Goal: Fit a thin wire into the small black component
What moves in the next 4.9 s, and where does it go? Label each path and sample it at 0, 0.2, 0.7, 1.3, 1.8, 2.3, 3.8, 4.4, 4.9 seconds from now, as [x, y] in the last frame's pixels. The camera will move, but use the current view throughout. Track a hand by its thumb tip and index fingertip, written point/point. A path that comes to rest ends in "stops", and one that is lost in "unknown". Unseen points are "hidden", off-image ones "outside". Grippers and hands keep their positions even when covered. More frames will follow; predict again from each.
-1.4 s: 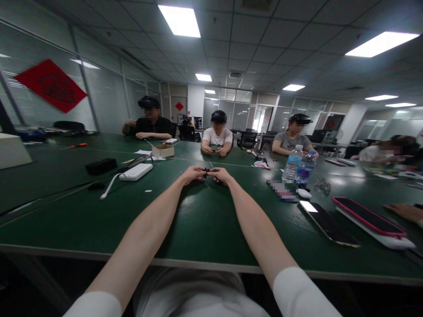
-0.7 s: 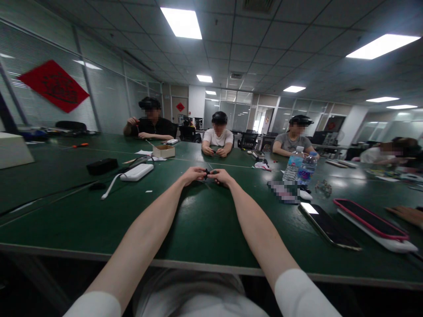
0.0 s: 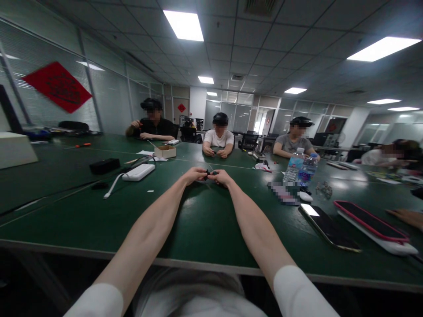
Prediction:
small black component: [208, 173] [206, 174] [203, 169] [206, 166] [207, 165] [205, 166] [204, 167] [207, 168] [202, 167]
left hand: [209, 175]/[209, 173] [209, 174]/[209, 173] [205, 168]/[207, 168] [206, 166]/[207, 165] [207, 164]/[208, 162] [206, 167]/[206, 164] [206, 163]/[210, 164] [209, 165]/[211, 165] [204, 163]/[205, 163]
right hand: [208, 177]/[211, 175] [207, 176]/[210, 175] [211, 168]/[211, 171] [212, 165]/[212, 166] [209, 167]/[211, 167] [208, 167]/[209, 167] [216, 168]/[215, 170] [215, 168]/[216, 172] [210, 170]/[213, 174]

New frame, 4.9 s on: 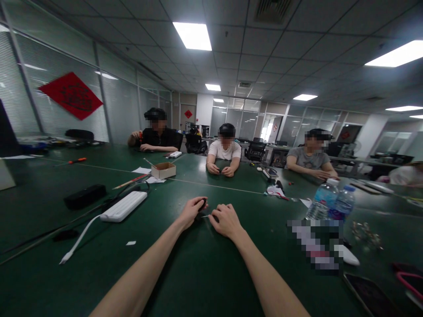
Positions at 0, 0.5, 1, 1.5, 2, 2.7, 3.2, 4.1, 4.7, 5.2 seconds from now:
small black component: [203, 205] [201, 204] [206, 204] [209, 207] [209, 207] [209, 208] [209, 208] [212, 207] [208, 207] [206, 206]
thin metal wire tool with dark handle: [213, 217] [203, 221] [212, 212] [211, 214] [212, 213] [213, 213] [214, 213] [218, 209] [217, 212] [225, 207]
left hand: [205, 201]/[208, 198] [203, 199]/[204, 196] [207, 201]/[209, 197] [210, 205]/[212, 201] [209, 203]/[213, 204] [209, 204]/[213, 203] [209, 204]/[213, 203] [211, 208]/[213, 201] [209, 207]/[212, 201] [208, 203]/[211, 201]
right hand: [213, 215]/[216, 217] [198, 226]/[199, 217] [209, 212]/[211, 206] [210, 213]/[212, 203] [210, 212]/[211, 203] [212, 213]/[213, 204] [212, 213]/[212, 204] [215, 206]/[215, 209] [214, 210]/[211, 206] [221, 208]/[223, 206]

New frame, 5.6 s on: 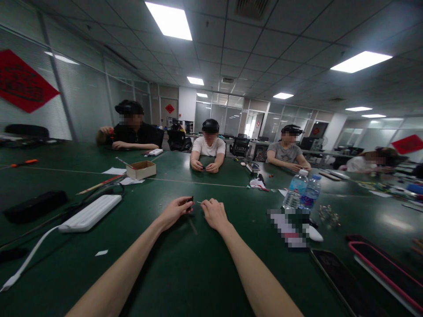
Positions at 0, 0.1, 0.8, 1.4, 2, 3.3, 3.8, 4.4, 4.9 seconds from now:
small black component: [192, 203] [192, 204] [192, 205] [191, 205] [191, 206] [185, 200] [183, 198] [192, 201] [193, 201]
thin metal wire tool with dark handle: [203, 204] [202, 205] [203, 207] [202, 208] [205, 206] [202, 208] [185, 218] [206, 203] [205, 204]
left hand: [192, 202]/[195, 199] [193, 203]/[196, 200] [193, 203]/[196, 199] [193, 203]/[197, 201] [193, 203]/[197, 202] [186, 198]/[189, 196] [183, 196]/[185, 193] [192, 205]/[194, 198] [193, 205]/[195, 199]
right hand: [204, 205]/[204, 205] [204, 205]/[204, 206] [203, 205]/[205, 209] [201, 207]/[204, 210] [203, 204]/[205, 209] [197, 208]/[201, 210] [183, 218]/[183, 216] [200, 202]/[199, 201] [199, 203]/[198, 203]

